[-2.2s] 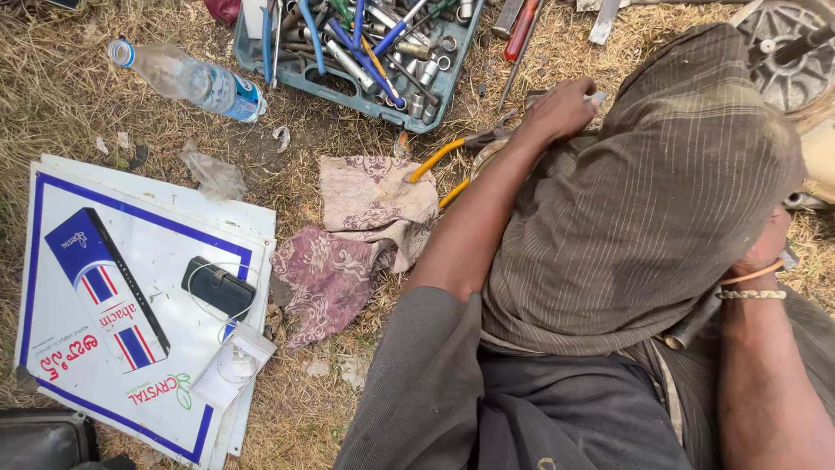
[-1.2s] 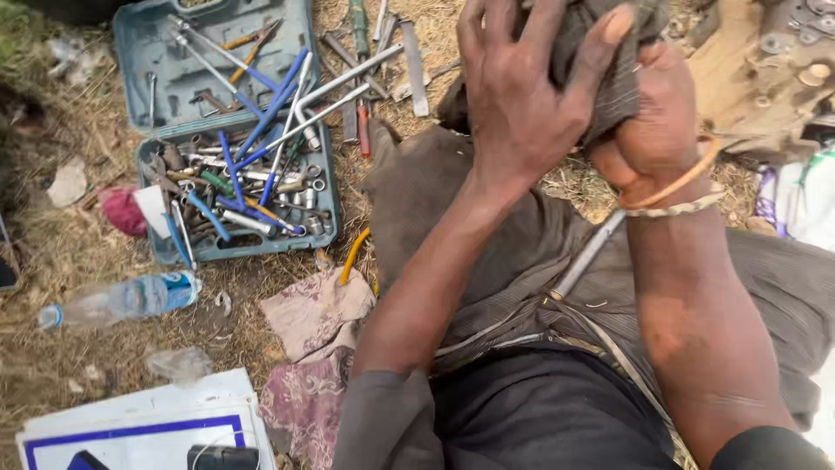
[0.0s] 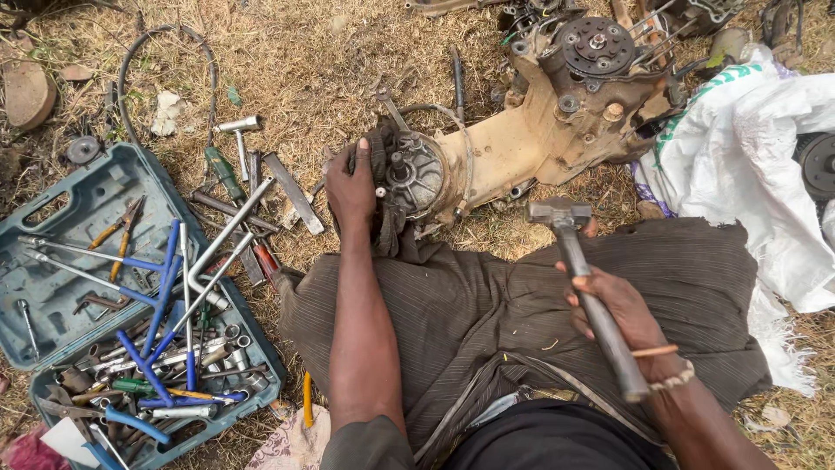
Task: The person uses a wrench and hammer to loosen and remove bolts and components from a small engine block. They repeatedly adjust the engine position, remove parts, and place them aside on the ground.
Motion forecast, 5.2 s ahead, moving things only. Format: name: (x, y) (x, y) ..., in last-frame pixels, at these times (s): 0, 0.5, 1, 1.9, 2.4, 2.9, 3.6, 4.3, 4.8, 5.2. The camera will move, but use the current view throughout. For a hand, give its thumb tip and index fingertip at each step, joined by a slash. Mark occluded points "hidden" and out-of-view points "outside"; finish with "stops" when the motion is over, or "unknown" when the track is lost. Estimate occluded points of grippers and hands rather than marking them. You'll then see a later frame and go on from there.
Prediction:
steel hammer: (587, 287) (630, 133) (721, 148) (793, 272) (761, 159) (611, 144) (548, 295) (532, 303) (540, 277) (543, 258)
dark cloth rag: (384, 189) (386, 190) (384, 186) (388, 189) (385, 182) (383, 181) (334, 138) (336, 183) stops
left hand: (366, 144)/(359, 145) (362, 146)/(351, 145) (361, 157)/(365, 159) (361, 163)/(366, 161) (358, 162)/(361, 159) (353, 164)/(358, 159) (339, 117)/(337, 117) (487, 20)/(473, 12) (355, 24)/(360, 25) outside
right hand: (576, 274)/(558, 260) (601, 166)/(619, 158) (714, 105)/(741, 103) (759, 183)/(780, 182) (694, 197)/(714, 192) (594, 201)/(609, 193) (539, 304)/(543, 305) (521, 325)/(518, 324) (528, 294)/(528, 296) (535, 272)/(531, 276)

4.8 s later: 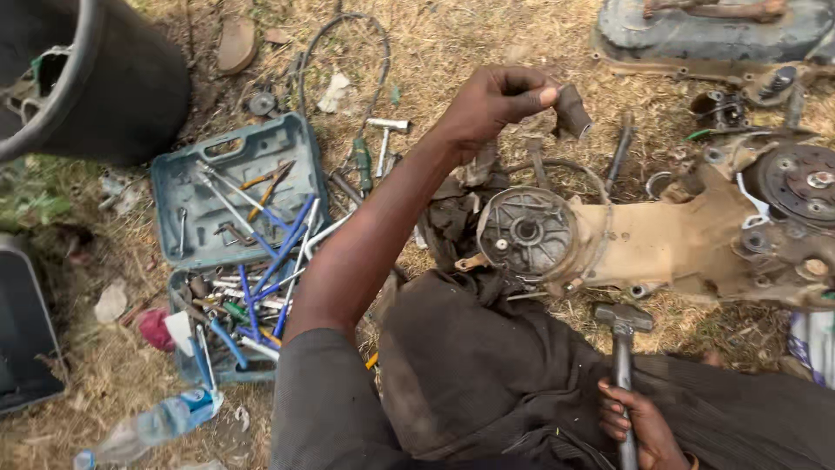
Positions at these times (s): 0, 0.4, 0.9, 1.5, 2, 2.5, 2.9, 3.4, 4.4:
steel hammer: (624, 372) (632, 356) (612, 382) (600, 384) stops
left hand: (544, 84)/(547, 81) (180, 155)/(175, 151) (345, 274)/(338, 266) (488, 200)/(482, 190) (293, 287)/(294, 285) (419, 334)/(422, 320) (403, 245)/(389, 227) (549, 337)/(542, 331) (532, 334)/(503, 312)
right hand: (603, 382)/(602, 384) (620, 364)/(613, 364) (604, 411)/(615, 384) (612, 431)/(614, 415) (617, 385)/(617, 376) (566, 395)/(567, 386) (577, 402)/(579, 391) (569, 413)/(593, 384) (565, 447)/(576, 424)

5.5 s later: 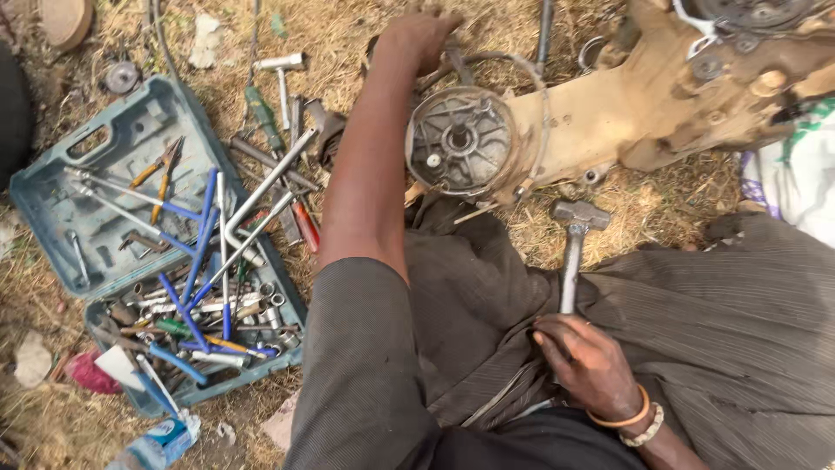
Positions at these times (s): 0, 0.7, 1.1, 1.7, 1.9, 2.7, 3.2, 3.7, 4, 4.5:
open-ended wrench: hidden outside outside (654, 12) (660, 24) outside outside outside outside (684, 1)
right hand: (541, 341)/(542, 325) (763, 208)/(771, 197) (811, 157)/(805, 156) (772, 165)/(762, 166) (760, 167)/(753, 164) (743, 164)/(736, 163) (733, 161)/(730, 156) (735, 161)/(727, 161) (725, 163)/(721, 159) (703, 163)/(702, 158)

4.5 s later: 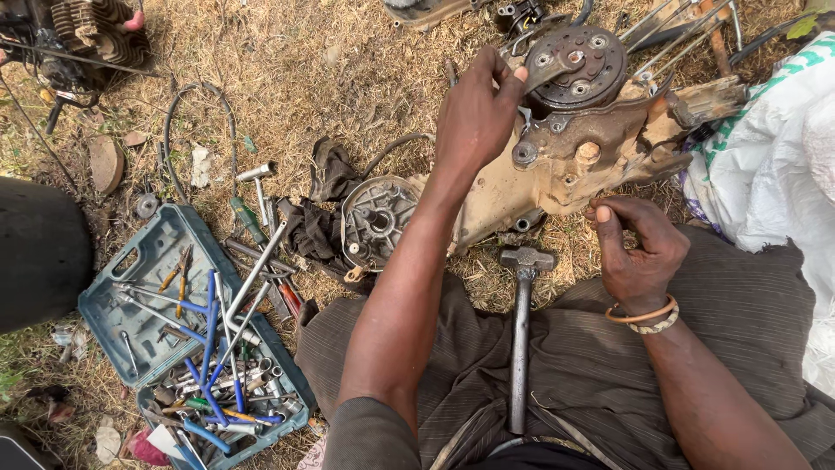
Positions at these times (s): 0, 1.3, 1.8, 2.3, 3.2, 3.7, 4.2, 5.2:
open-ended wrench: (532, 78) (535, 92) (535, 92) (535, 92) (525, 114) hidden hidden (554, 92)

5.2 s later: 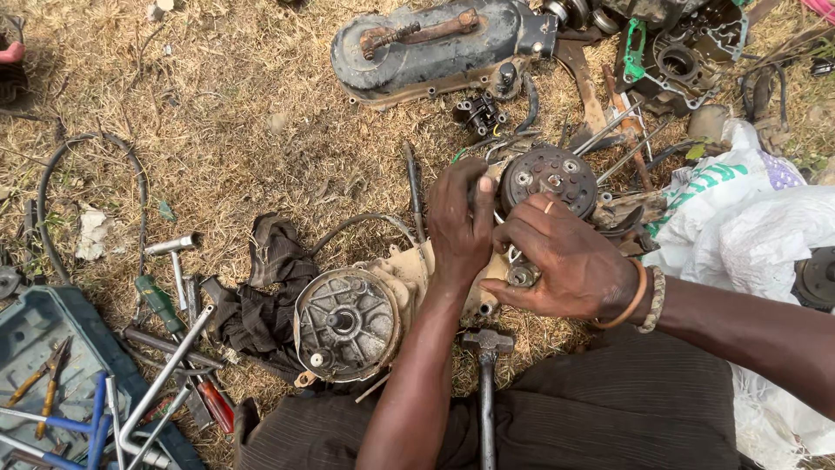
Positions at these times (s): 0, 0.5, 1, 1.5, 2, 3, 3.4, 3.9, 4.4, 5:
open-ended wrench: (538, 209) (551, 209) (558, 205) (557, 201) (577, 219) (621, 184) (631, 190) (624, 203) (613, 208) (608, 212)
dusty tan engine block: (476, 261) (479, 256) (478, 257) (473, 252) (480, 261) (492, 253) (496, 259) (491, 263) (488, 258) (483, 263)
left hand: (482, 183)/(482, 161) (479, 168)/(490, 161) (473, 154)/(484, 162) (490, 147)/(482, 151) (502, 163)/(491, 170) (407, 292)/(383, 249) (408, 307)/(388, 258) (403, 312)/(382, 268) (402, 305)/(384, 264) (395, 317)/(375, 273)
right hand: (488, 295)/(503, 243) (500, 286)/(530, 270) (512, 287)/(544, 281) (530, 286)/(543, 262) (572, 303)/(565, 279) (619, 199)/(656, 194) (622, 196)/(652, 207) (616, 212)/(632, 198) (637, 181)/(647, 203) (610, 212)/(625, 214)

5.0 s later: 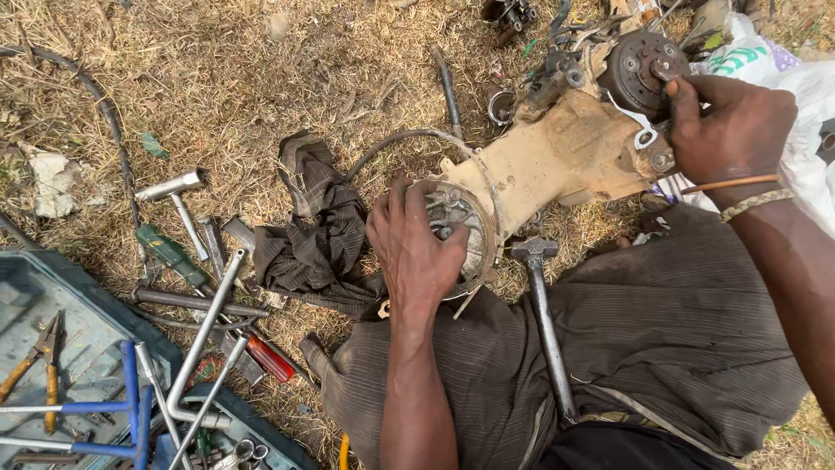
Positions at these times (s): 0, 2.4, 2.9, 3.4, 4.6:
open-ended wrench: (678, 86) (657, 69) (683, 97) (665, 101) (668, 26)
dusty tan engine block: (548, 157) (579, 171) (543, 169) (549, 162) (562, 162)
left hand: (458, 227)/(429, 185) (541, 154)/(523, 128) (661, 120)/(666, 63) (666, 145)/(672, 104) (658, 168)/(657, 128)
right hand: (676, 88)/(683, 91) (639, 83)/(647, 81) (750, 52)/(713, 74) (730, 55)/(713, 77) outside

